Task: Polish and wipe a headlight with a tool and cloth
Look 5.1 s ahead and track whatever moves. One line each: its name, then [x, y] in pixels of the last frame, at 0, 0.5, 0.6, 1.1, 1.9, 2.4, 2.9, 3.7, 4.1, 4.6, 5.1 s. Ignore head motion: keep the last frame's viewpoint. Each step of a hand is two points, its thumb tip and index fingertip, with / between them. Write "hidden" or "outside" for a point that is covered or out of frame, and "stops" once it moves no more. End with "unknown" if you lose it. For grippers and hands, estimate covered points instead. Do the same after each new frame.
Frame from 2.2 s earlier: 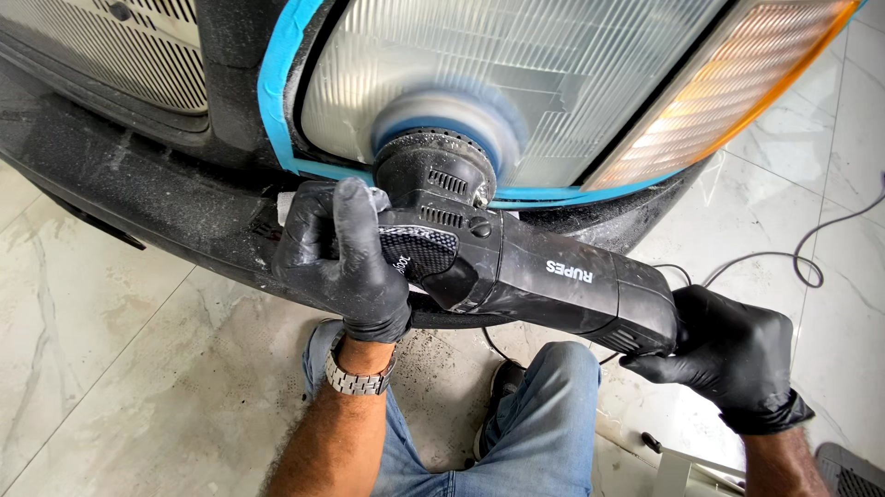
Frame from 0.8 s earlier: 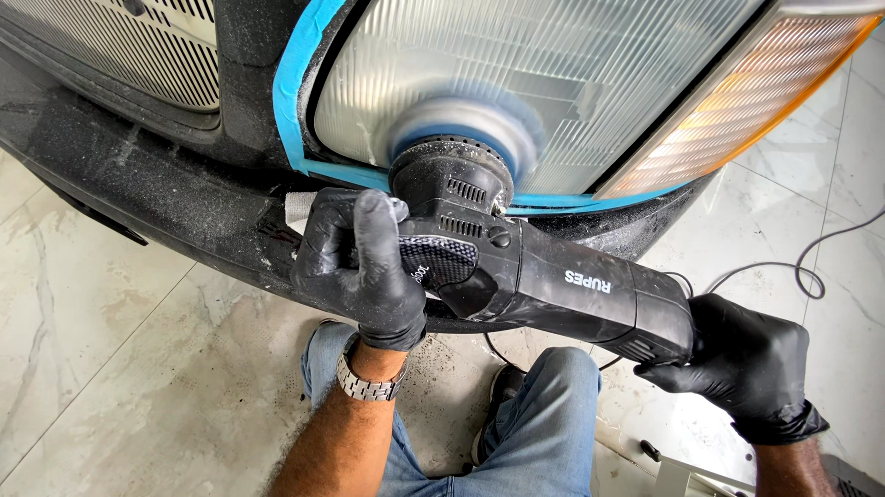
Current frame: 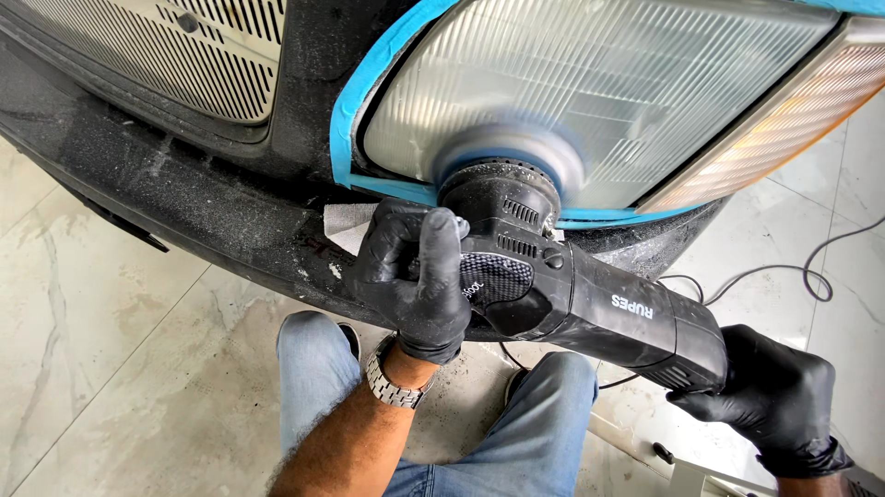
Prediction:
black Rupes polisher: [570, 286] [590, 273] [586, 273] [582, 273] [578, 273] [577, 272] [576, 274] [574, 270] [574, 269] [576, 270] [581, 266]
left hand: [440, 215]/[456, 231] [455, 198]/[472, 213] [448, 197]/[468, 214] [448, 196]/[466, 209] [449, 197]/[465, 213] [453, 198]/[465, 215] [452, 199]/[465, 215] [448, 193]/[464, 209] [449, 193]/[467, 213] [455, 193]/[467, 213] [464, 196]/[462, 224]
right hand: [673, 393]/[713, 353] [680, 390]/[721, 350] [678, 388]/[717, 347] [674, 384]/[717, 346] [669, 382]/[707, 344] [668, 381]/[709, 344] [667, 382]/[708, 342] [666, 378]/[706, 339] [665, 380]/[707, 339] [668, 379]/[710, 342] [670, 373]/[716, 346]

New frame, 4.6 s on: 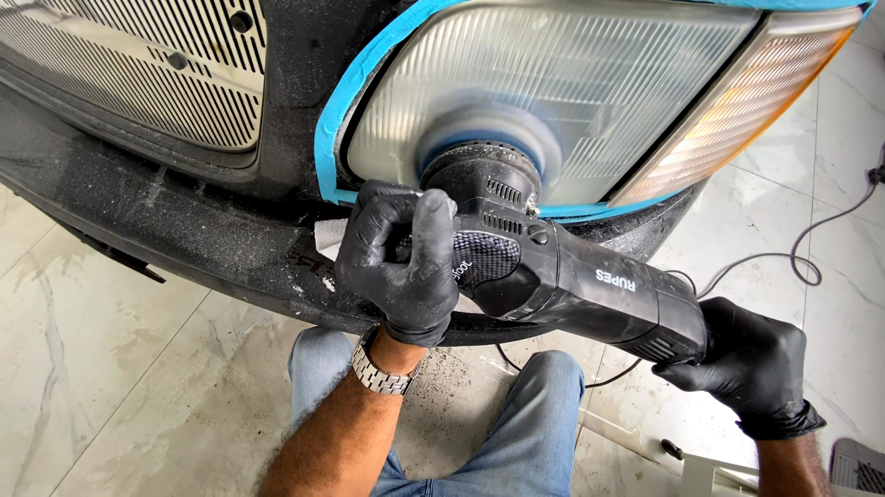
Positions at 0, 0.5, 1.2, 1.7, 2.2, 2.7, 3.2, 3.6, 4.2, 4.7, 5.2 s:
black Rupes polisher: [556, 264] [559, 259] [560, 258] [585, 232] [582, 244] [557, 259] [576, 226] [594, 221] [642, 227] [588, 229] [571, 259]
left hand: [430, 195]/[444, 214] [437, 197]/[439, 224] [428, 196]/[434, 224] [464, 140]/[469, 174] [464, 161]/[463, 192] [429, 194]/[435, 219] [436, 122]/[448, 159] [463, 115]/[459, 159] [569, 120]/[559, 141] [456, 124]/[458, 164] [421, 198]/[432, 232]
right hand: [658, 364]/[694, 326] [658, 358]/[700, 328] [660, 351]/[711, 341] [697, 342]/[750, 341] [676, 353]/[731, 344] [657, 355]/[702, 338] [685, 345]/[746, 347] [693, 341]/[745, 343] [725, 341]/[761, 339] [682, 347]/[743, 350] [673, 353]/[721, 345]

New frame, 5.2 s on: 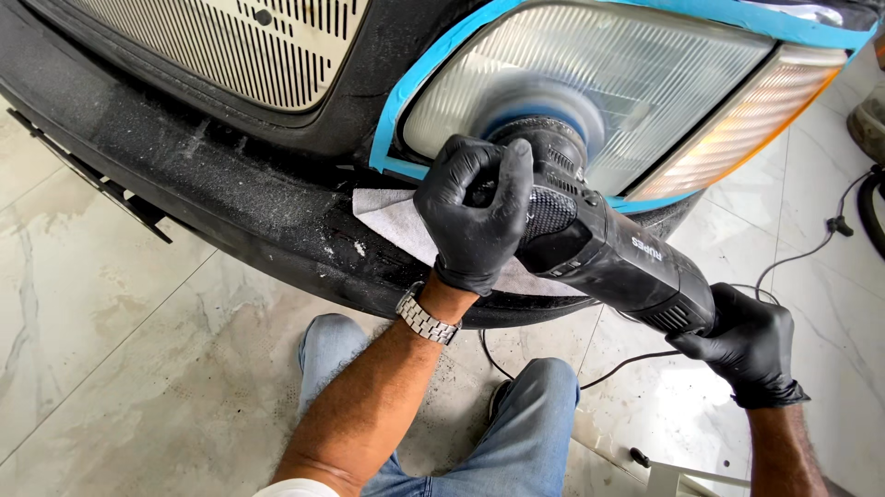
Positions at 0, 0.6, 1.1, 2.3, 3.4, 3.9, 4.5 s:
black Rupes polisher: [602, 231] [581, 237] [520, 233] [506, 242] stops
left hand: [515, 142]/[511, 177] [474, 155]/[483, 177] [397, 136]/[416, 159] [386, 130]/[407, 154] stops
right hand: [671, 333]/[712, 329] [668, 341]/[704, 323] [639, 370]/[672, 349] [619, 409]/[655, 397] [610, 403]/[649, 383] [618, 403]/[654, 379] [621, 403]/[657, 383]

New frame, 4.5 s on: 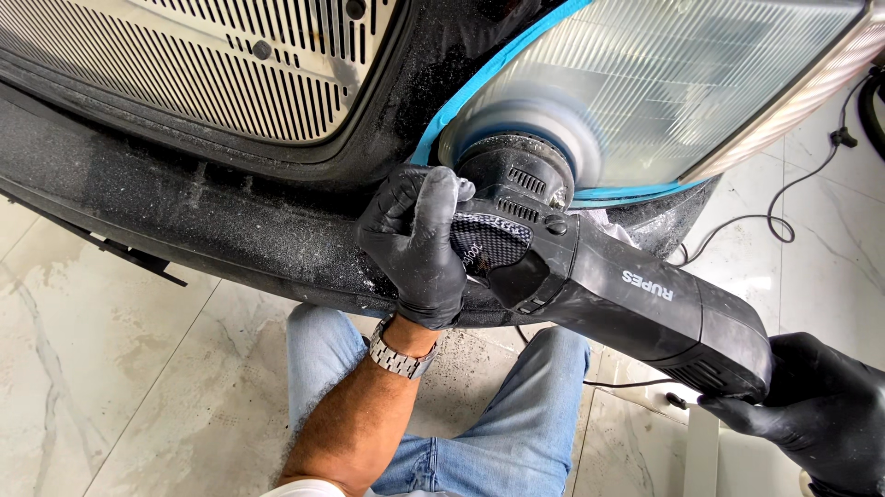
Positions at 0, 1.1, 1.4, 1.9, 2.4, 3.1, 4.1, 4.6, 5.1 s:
black Rupes polisher: [575, 257] [583, 254] [587, 256] [586, 259] [585, 260] [607, 255] [656, 255] [678, 264] [661, 256]
left hand: [440, 173]/[461, 190] [447, 181]/[466, 198] [446, 186]/[470, 207] [449, 196]/[469, 210] [446, 198]/[470, 216] [460, 195]/[484, 212] [490, 211]/[507, 223] [497, 222]/[494, 231] [474, 220]/[481, 227]
right hand: [707, 395]/[744, 370] [718, 389]/[757, 350] [722, 379]/[766, 346] [720, 370]/[768, 327] [714, 375]/[754, 330] [736, 374]/[764, 321] [779, 360]/[787, 309] [814, 367]/[810, 281] [794, 351]/[795, 282]

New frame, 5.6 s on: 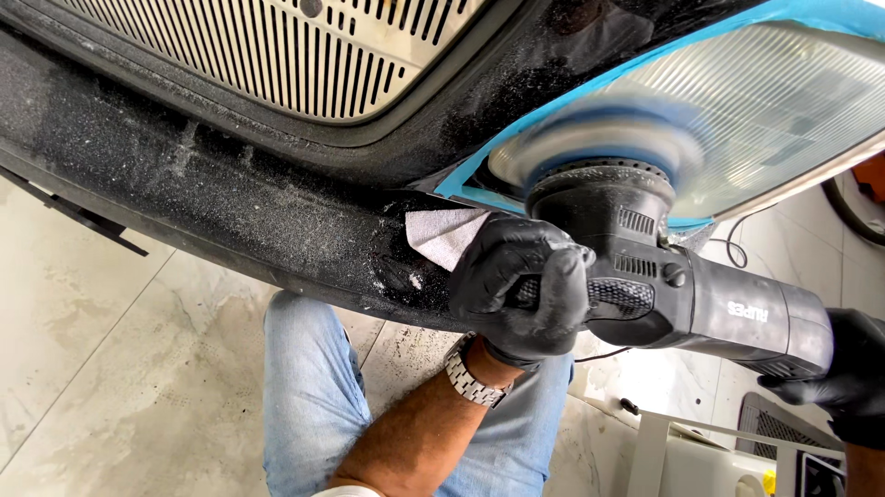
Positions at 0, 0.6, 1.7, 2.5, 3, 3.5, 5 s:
black Rupes polisher: [684, 289] [688, 286] [680, 272] [789, 291] [689, 295] [658, 287] [673, 267]
left hand: [565, 252]/[569, 254] [566, 247]/[571, 251] [598, 213]/[598, 233] outside outside/[866, 236] [794, 236]/[771, 244] outside
right hand: [771, 394]/[790, 322] [769, 391]/[796, 328] [755, 383]/[780, 336] [771, 375]/[769, 349] [646, 364]/[669, 376] [633, 368]/[647, 366] [599, 371]/[584, 362]

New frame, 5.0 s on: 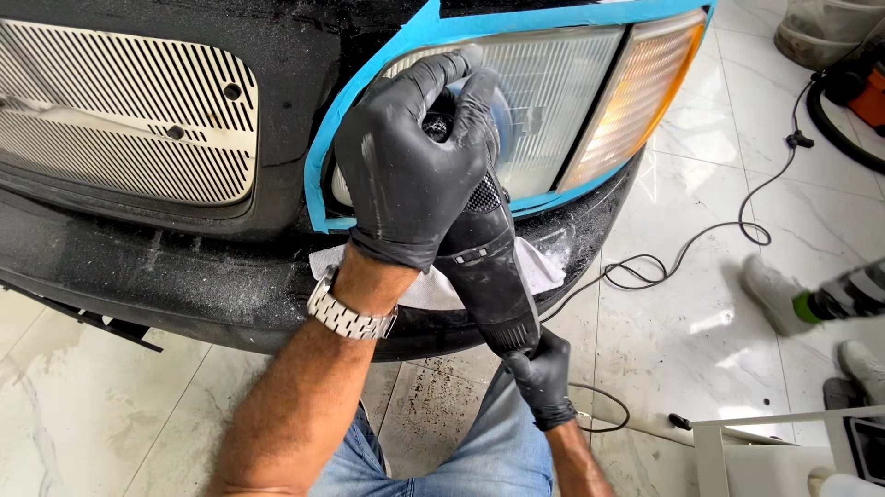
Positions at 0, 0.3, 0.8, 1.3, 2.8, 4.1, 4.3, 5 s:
black Rupes polisher: [477, 235] [495, 234] [571, 246] [565, 216] [535, 213] [553, 215] [506, 225] [465, 255]
left hand: [488, 74]/[473, 59] [527, 93]/[524, 62] [649, 84]/[665, 51] [490, 390]/[452, 335] [468, 367]/[439, 311] [473, 367]/[445, 297] [447, 373]/[407, 300] [421, 364]/[400, 320]
right hand: [506, 352]/[514, 353] [501, 351]/[505, 329] [518, 262]/[583, 217] [504, 253]/[593, 215] [649, 32]/[613, 85] [680, 35]/[637, 96] [606, 55]/[575, 120] [532, 116]/[509, 155]

